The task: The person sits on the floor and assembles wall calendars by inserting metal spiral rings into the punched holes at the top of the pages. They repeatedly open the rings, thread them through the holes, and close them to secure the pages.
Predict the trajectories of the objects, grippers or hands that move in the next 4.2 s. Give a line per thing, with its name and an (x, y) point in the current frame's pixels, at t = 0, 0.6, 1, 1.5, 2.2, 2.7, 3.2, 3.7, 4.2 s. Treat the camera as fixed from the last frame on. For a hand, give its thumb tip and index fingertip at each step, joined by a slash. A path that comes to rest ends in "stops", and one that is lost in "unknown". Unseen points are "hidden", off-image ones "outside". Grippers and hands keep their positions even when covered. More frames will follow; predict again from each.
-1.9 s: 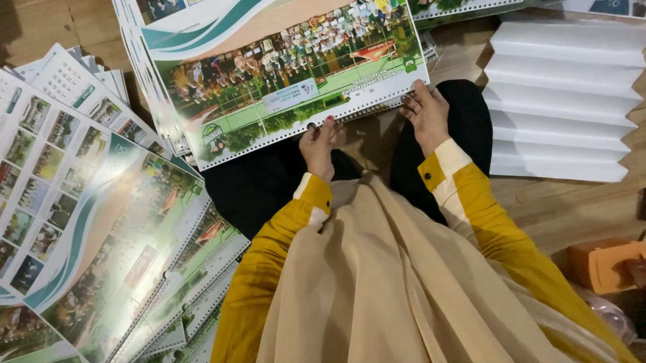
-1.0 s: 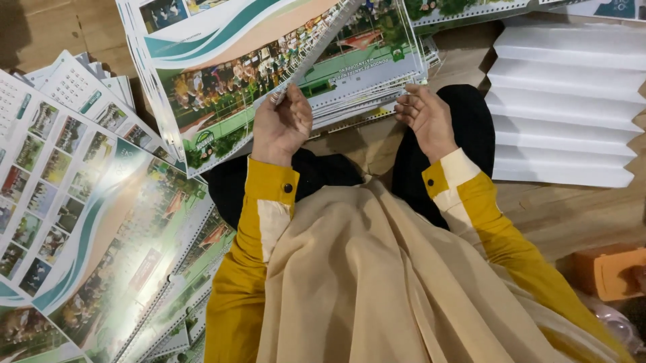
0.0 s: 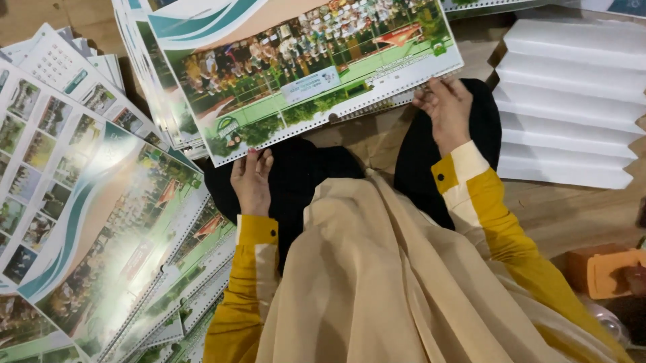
set of punched calendar pages: (303, 55) (314, 47) (322, 50) (286, 55) (335, 27) (345, 37) (343, 40) (337, 33) (316, 28)
left hand: (252, 151)/(251, 150) (235, 152)/(217, 146) (224, 156)/(212, 148) (211, 169)/(193, 155) (254, 131)/(233, 114) (261, 139)/(239, 124) (260, 140)/(240, 126) (260, 139)/(240, 125) (282, 141)/(248, 131)
right hand: (430, 80)/(433, 80) (438, 63)/(444, 64) (416, 79)/(408, 85) (423, 81)/(428, 83) (470, 31)/(479, 47) (396, 83)/(391, 79) (371, 94)/(367, 89) (370, 98)/(368, 88) (390, 109)/(384, 103)

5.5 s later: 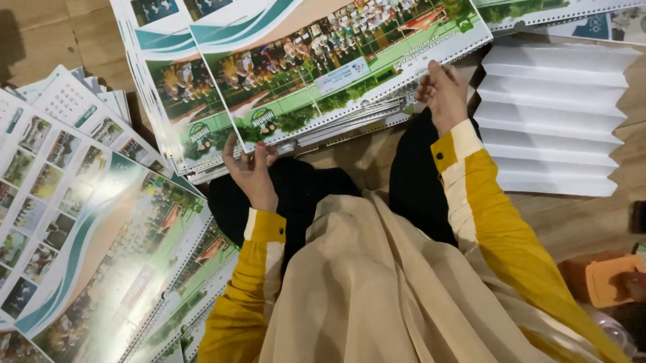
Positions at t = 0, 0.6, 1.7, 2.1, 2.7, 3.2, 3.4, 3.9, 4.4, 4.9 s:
set of punched calendar pages: (323, 45) (296, 48) (294, 47) (293, 48) (307, 48) (387, 46) (386, 45) (406, 39) (429, 27) (429, 28)
left hand: (260, 144)/(234, 135) (321, 136)/(326, 125) (349, 98)/(357, 91) (353, 106)/(344, 95) (277, 131)/(294, 127) (344, 119)/(351, 125) (354, 113)/(359, 115) (309, 127)/(315, 124) (300, 129)/(291, 109) (301, 131)/(291, 105)
right hand: (430, 63)/(432, 71) (383, 64)/(390, 64) (418, 65)/(418, 65) (433, 67)/(431, 68) (440, 57)/(451, 50) (519, 82)/(526, 81) (505, 84)/(484, 95) (473, 63)/(487, 80) (487, 42)/(482, 46) (460, 43)/(461, 55)

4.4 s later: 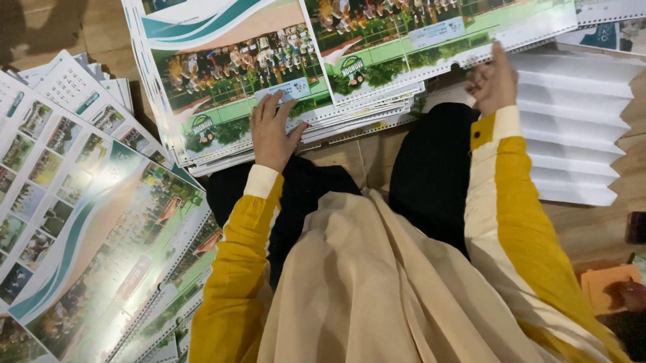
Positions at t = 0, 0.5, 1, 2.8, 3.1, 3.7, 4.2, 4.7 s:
set of punched calendar pages: (439, 25) (438, 26) (404, 49) (319, 30) (323, 10) (323, 10) (347, 61) (343, 68)
left hand: (303, 122)/(295, 102) (304, 124)/(295, 98) (300, 119)/(286, 122) outside outside (186, 7)/outside (238, 75)/(212, 59) (242, 82)/(216, 78)
right hand: (497, 44)/(491, 48) (469, 43)/(469, 55) (419, 124)/(425, 115) outside outside outside unknown

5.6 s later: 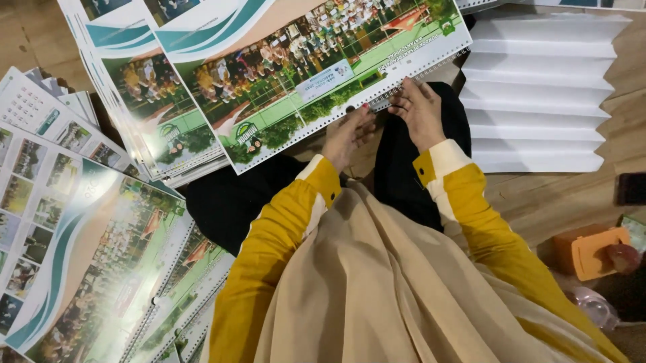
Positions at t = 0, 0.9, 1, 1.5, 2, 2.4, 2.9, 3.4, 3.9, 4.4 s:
set of punched calendar pages: (298, 55) (299, 41) (298, 44) (302, 37) (292, 40) (300, 43) (309, 52) (307, 54) (296, 56) (295, 56)
left hand: (367, 108)/(368, 113) (257, 173)/(250, 170) (255, 179)/(234, 173) (250, 177)/(235, 168) (255, 165)/(242, 160) (253, 154)/(237, 147) (252, 155)/(233, 146) (248, 155)/(233, 146) (241, 160)/(224, 150) (241, 165)/(209, 156)
right hand: (406, 80)/(406, 86) (386, 93)/(388, 97) (368, 106)/(372, 106) (349, 112)/(343, 114) (352, 101)/(349, 104) (353, 88)/(351, 93) (360, 94)/(359, 96) (355, 104)/(352, 91) (345, 116)/(342, 99) (348, 117)/(341, 101)

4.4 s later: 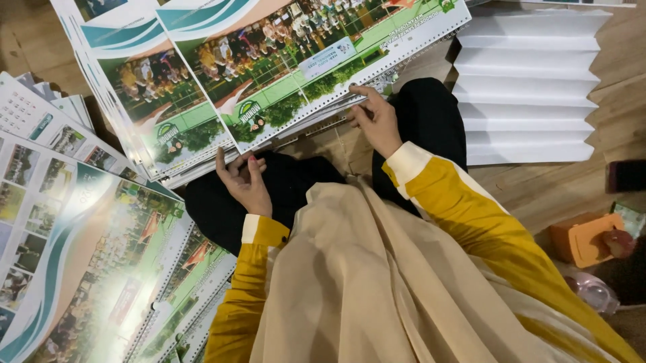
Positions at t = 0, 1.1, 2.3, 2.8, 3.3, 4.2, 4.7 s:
set of punched calendar pages: (303, 45) (316, 53) (317, 52) (320, 51) (305, 44) outside (317, 41)
left hand: (248, 158)/(216, 150) (244, 156)/(234, 149) (248, 154)/(235, 147) (248, 154)/(236, 146) (254, 163)/(243, 155) (259, 161)/(246, 162) (261, 164)/(271, 173)
right hand: (355, 106)/(349, 90) (354, 99)/(347, 93) (356, 96)/(350, 91) (357, 101)/(350, 94) (526, 86)/(526, 61) (545, 76)/(557, 47) (579, 30)/(587, 13)

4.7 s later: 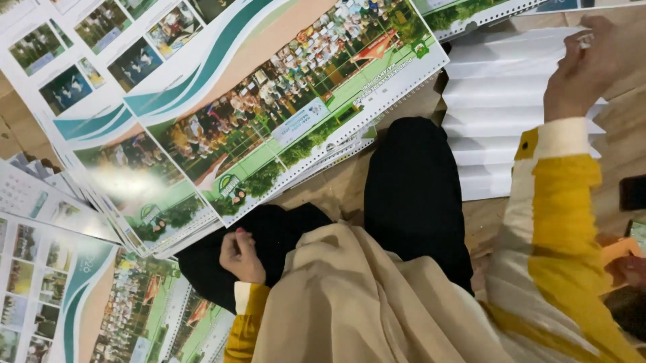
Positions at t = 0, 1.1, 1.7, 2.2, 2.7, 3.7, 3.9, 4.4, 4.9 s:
set of punched calendar pages: (257, 86) (257, 86) (257, 86) (271, 128) (276, 126) stops
metal spiral binding ring: (585, 40) (278, 209) (269, 195) (269, 203) (265, 203) (265, 200) stops
left hand: (239, 231)/(250, 237) (260, 231)/(258, 218) (245, 211)/(253, 211) (235, 218)/(241, 221) (232, 221)/(239, 226) (234, 220)/(237, 217) stops
right hand: (576, 42)/(583, 24) (316, 182)/(313, 179) (305, 167)/(307, 165) (295, 183)/(300, 181) (293, 177)/(299, 180) (293, 175)/(302, 179) (295, 175)/(303, 181) (294, 174)/(303, 178) (299, 167)/(306, 171)

